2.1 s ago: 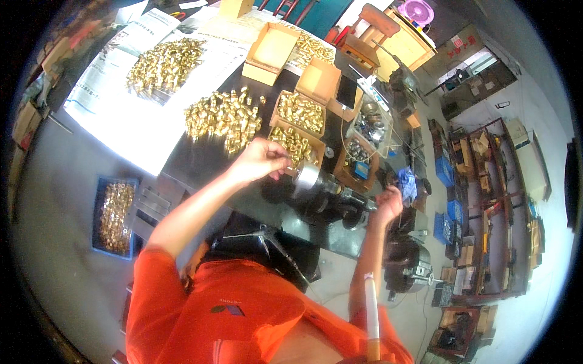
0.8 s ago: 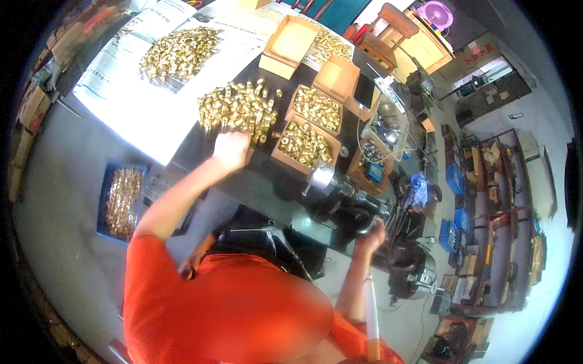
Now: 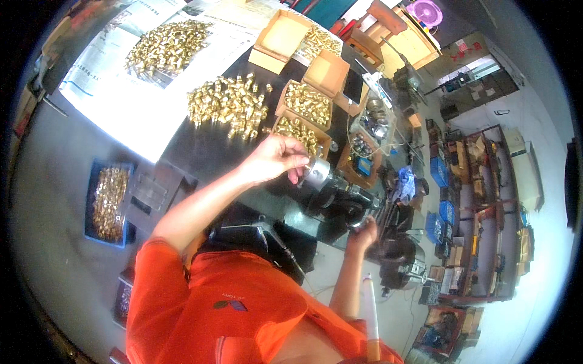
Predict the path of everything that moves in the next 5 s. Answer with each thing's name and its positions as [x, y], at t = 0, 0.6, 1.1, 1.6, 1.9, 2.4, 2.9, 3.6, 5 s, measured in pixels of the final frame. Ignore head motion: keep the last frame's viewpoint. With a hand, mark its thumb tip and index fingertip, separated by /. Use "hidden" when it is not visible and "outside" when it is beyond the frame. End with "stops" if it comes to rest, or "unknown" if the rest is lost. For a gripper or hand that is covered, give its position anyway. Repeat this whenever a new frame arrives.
metal hand crank: [363, 221] [365, 221] [378, 226] [376, 203] [362, 220] [379, 197] [361, 220] [377, 227] [362, 218]
small brass fitting: [307, 165] [307, 166] [307, 165] [311, 165] [309, 163] [308, 160] [306, 162] [319, 131] hidden
left hand: [307, 160]/[307, 164] [306, 161]/[305, 163] [306, 161]/[306, 162] [311, 159]/[308, 162] [309, 159]/[307, 161] [309, 153]/[305, 159] [307, 154]/[303, 162] [321, 130]/[319, 128] [247, 143]/[238, 142]
right hand: [372, 218]/[368, 216] [377, 223]/[371, 222] [393, 225]/[388, 225] [381, 194]/[377, 192] [373, 217]/[368, 218] [390, 188]/[386, 185] [373, 218]/[368, 217] [394, 228]/[388, 227] [372, 215]/[367, 214]

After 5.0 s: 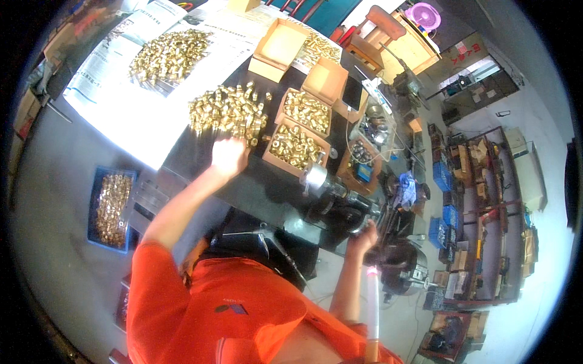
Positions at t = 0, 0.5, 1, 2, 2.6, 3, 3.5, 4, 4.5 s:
metal hand crank: [363, 225] [363, 226] [368, 230] [365, 228] [380, 205] [370, 231] [386, 213] [360, 230] [361, 226]
small brass fitting: hidden [303, 170] [304, 171] [305, 171] [305, 170] [302, 171] [304, 146] hidden hidden
left hand: [248, 152]/[239, 150] [298, 171]/[302, 168] [301, 175]/[307, 170] [301, 177]/[305, 172] [305, 164]/[301, 172] [304, 161]/[302, 167] [309, 143]/[305, 147] [273, 134]/[269, 132] [234, 146]/[228, 140]
right hand: [372, 222]/[368, 221] [372, 223]/[369, 222] [380, 233]/[376, 234] [375, 229]/[371, 228] [392, 194]/[387, 192] [384, 233]/[378, 233] [403, 207]/[398, 204] [373, 228]/[368, 226] [370, 221]/[367, 218]

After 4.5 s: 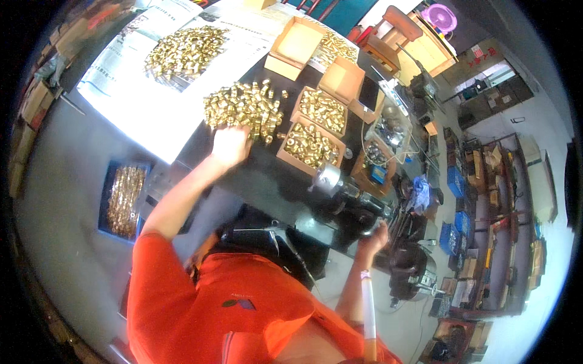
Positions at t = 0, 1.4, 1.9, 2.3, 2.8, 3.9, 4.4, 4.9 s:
metal hand crank: [373, 228] [378, 235] [376, 230] [394, 229] [381, 220] [373, 229] [398, 223] [372, 230]
small brass fitting: hidden [321, 168] [320, 170] [319, 170] [319, 171] [318, 170] [329, 146] hidden
left hand: [249, 143]/[243, 136] [319, 167]/[320, 170] [319, 169]/[322, 169] [316, 176]/[323, 167] [315, 176]/[320, 167] [318, 164]/[316, 168] [330, 142]/[327, 145] [265, 127]/[263, 127]
right hand: [382, 224]/[379, 221] [388, 234]/[383, 234] [388, 232]/[383, 231] [412, 225]/[408, 226] [389, 209]/[384, 204] [385, 229]/[382, 226] [417, 222]/[414, 219] [383, 227]/[379, 224]

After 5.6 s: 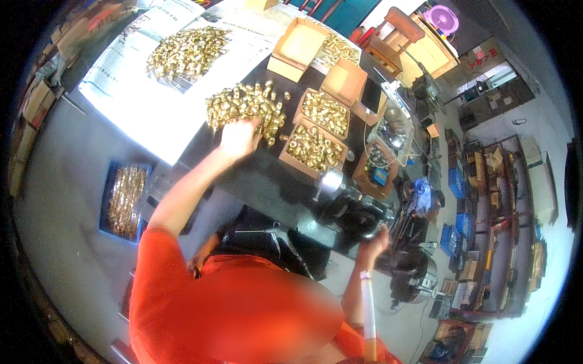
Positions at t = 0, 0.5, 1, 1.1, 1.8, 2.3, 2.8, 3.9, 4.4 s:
metal hand crank: [374, 231] [375, 232] [375, 231] [376, 237] [387, 239] [393, 208] [377, 235] [377, 225] [399, 228]
small brass fitting: hidden [294, 148] [320, 174] [319, 174] [319, 172] [323, 172] [322, 174] [317, 170] [333, 142]
left hand: [258, 135]/[257, 125] [292, 155]/[295, 149] [317, 172]/[318, 172] [318, 172]/[320, 171] [313, 175]/[317, 171] [319, 175]/[321, 170] [319, 176]/[319, 173] [316, 164]/[314, 166] [333, 143]/[333, 140]
right hand: [383, 226]/[380, 224] [384, 227]/[380, 225] [384, 233]/[382, 231] [387, 237]/[384, 235] [398, 238]/[392, 237] [405, 202]/[399, 198] [388, 235]/[384, 233] [387, 213]/[383, 211] [418, 230]/[414, 227]

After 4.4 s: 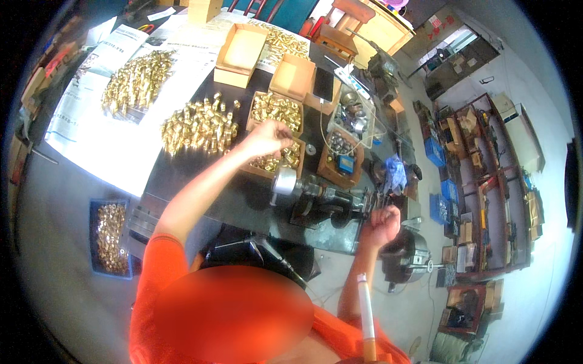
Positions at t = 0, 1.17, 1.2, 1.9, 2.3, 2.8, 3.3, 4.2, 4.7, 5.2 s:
metal hand crank: [374, 214] [352, 218] [353, 218] [356, 222] [375, 212] [358, 210] [371, 195] [369, 195] [361, 232] [354, 217]
small brass fitting: hidden [218, 159] [218, 159] [278, 176] [277, 176] [278, 177] [277, 172] hidden hidden hidden
left hand: [289, 142]/[289, 139] [215, 164]/[212, 155] [219, 165]/[216, 158] [272, 178]/[275, 174] [272, 179]/[276, 175] [275, 179]/[278, 175] [273, 178]/[275, 172] [265, 153]/[264, 149] [235, 139]/[234, 136] [233, 153]/[226, 150]
right hand: [396, 212]/[390, 209] [361, 213]/[356, 211] [361, 213]/[356, 211] [368, 223]/[363, 222] [394, 200]/[388, 201] [360, 201]/[357, 194] [384, 183]/[379, 181] [379, 184]/[376, 181] [381, 229]/[372, 228] [361, 211]/[357, 209]

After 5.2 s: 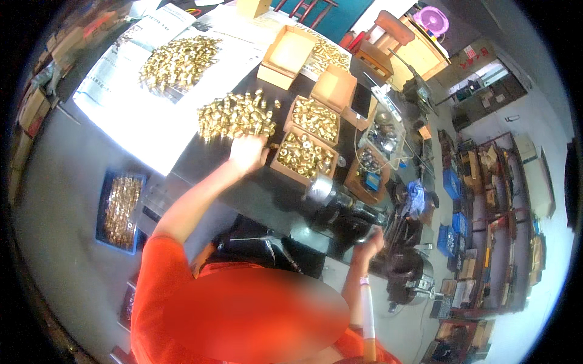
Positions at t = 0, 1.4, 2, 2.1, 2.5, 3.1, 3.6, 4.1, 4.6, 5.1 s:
metal hand crank: [370, 233] [370, 238] [380, 243] [375, 243] [379, 243] [391, 213] [365, 222] [381, 238] [370, 214] [385, 244]
small brass fitting: hidden [311, 178] [310, 182] [308, 181] [301, 183] [293, 177] [292, 176] [294, 174] [294, 174] [305, 179]
left hand: [266, 151]/[260, 147] [308, 179]/[309, 177] [305, 182]/[307, 181] [303, 181]/[306, 177] [298, 181]/[301, 175] [290, 179]/[294, 171] [291, 179]/[296, 171] [291, 181]/[297, 170] [299, 170]/[297, 171] [302, 174]/[301, 174]
right hand: [377, 228]/[374, 226] [382, 241]/[377, 239] [393, 244]/[385, 242] [388, 243]/[382, 241] [385, 245]/[383, 241] [400, 207]/[399, 204] [370, 222]/[366, 217] [389, 238]/[389, 230] [376, 210]/[373, 209] [405, 242]/[399, 240]

